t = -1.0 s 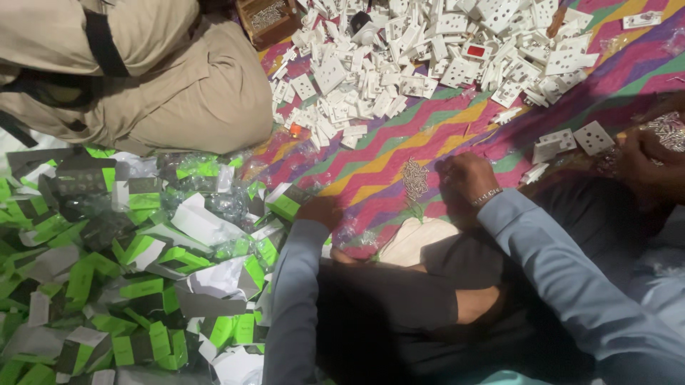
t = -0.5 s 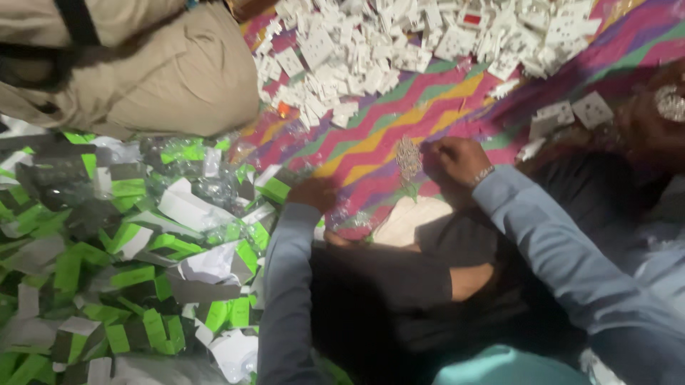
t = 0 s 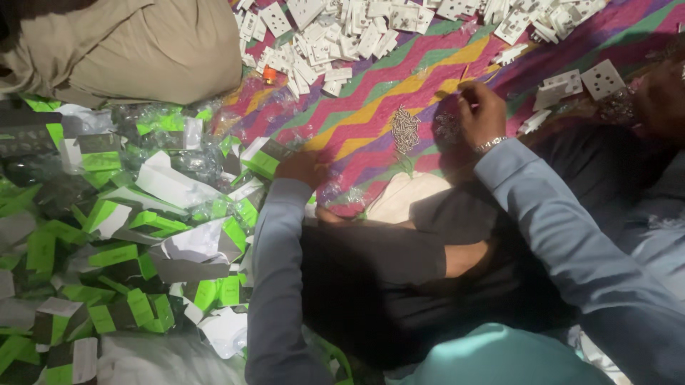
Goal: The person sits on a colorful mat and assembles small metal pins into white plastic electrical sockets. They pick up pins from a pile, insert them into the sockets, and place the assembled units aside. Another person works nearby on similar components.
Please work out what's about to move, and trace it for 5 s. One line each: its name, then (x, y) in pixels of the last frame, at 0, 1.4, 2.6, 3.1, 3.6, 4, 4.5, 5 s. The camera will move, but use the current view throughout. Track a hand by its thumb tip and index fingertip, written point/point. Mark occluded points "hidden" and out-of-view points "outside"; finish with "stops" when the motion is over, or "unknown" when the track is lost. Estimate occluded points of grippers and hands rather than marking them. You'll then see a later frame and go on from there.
small metal pin: (459, 94) (429, 123) (415, 132) stops
right hand: (459, 99)/(460, 89) (434, 126)/(435, 123) (422, 137)/(420, 133) stops

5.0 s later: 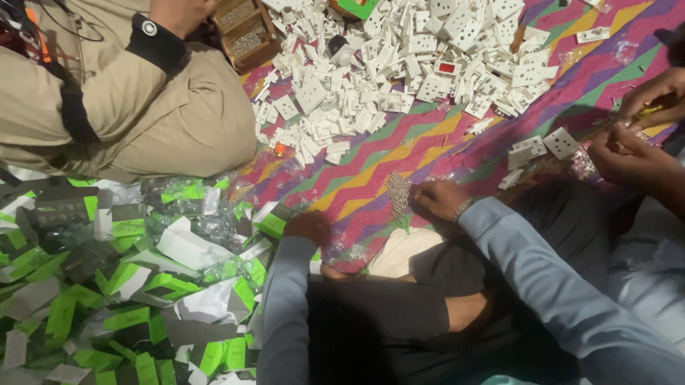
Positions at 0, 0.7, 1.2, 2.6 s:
small metal pin: (414, 194) (413, 193) (413, 194) (437, 180)
left hand: (326, 223)/(320, 222) (327, 223)/(319, 221) (327, 225)/(321, 222) (303, 227)/(294, 224)
right hand: (418, 198)/(418, 192) (416, 199)/(417, 193) (417, 199)/(416, 194) (437, 178)/(441, 175)

